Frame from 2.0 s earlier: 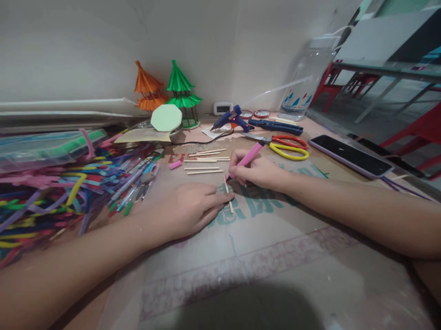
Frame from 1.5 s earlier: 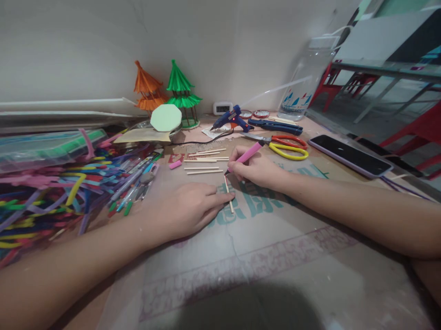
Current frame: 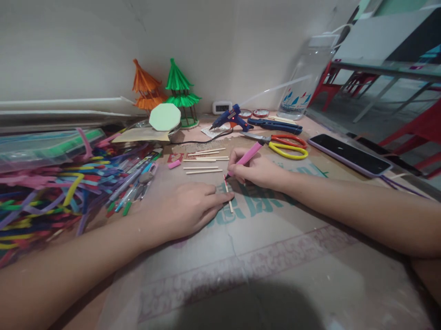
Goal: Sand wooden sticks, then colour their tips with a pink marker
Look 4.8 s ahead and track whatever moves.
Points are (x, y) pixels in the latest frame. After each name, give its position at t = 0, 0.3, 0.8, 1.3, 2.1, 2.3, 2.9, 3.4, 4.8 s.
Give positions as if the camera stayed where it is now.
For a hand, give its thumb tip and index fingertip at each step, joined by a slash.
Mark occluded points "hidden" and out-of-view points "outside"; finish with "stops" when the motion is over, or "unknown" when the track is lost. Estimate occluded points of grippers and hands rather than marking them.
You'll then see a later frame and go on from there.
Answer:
wooden stick with pink tip: (228, 194) (227, 195) (228, 195) (228, 194) (237, 194) (246, 192) (226, 186) stops
left hand: (220, 206)/(232, 199) (221, 205)/(231, 198) (220, 206)/(231, 199) (220, 206)/(232, 198) (220, 206)/(233, 197) (221, 205)/(230, 198) (229, 213)/(233, 196) stops
right hand: (231, 172)/(234, 172) (230, 176)/(234, 175) (230, 174)/(233, 173) (229, 165)/(233, 166) (229, 174)/(233, 174) (228, 160)/(231, 161) (227, 158)/(227, 159) (228, 159)/(232, 161) (230, 167)/(234, 168)

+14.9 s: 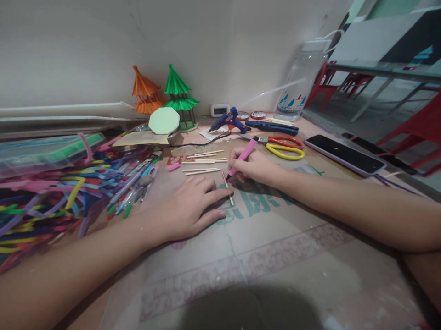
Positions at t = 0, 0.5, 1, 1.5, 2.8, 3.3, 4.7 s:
right hand: (230, 167)/(233, 169) (228, 159)/(232, 162) (230, 165)/(234, 167) (229, 159)/(233, 162) (228, 158)/(232, 162) (229, 159)/(232, 162) (226, 161)/(228, 164)

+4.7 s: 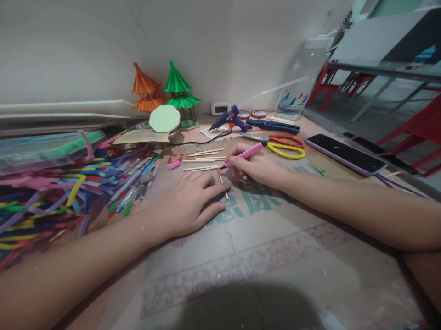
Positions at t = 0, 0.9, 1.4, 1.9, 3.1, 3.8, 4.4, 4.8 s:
right hand: (227, 160)/(229, 162) (225, 166)/(228, 171) (224, 164)/(228, 169) (225, 164)/(228, 168) (228, 171)/(231, 174) (226, 164)/(231, 168) (226, 162)/(229, 167) (226, 169)/(229, 173)

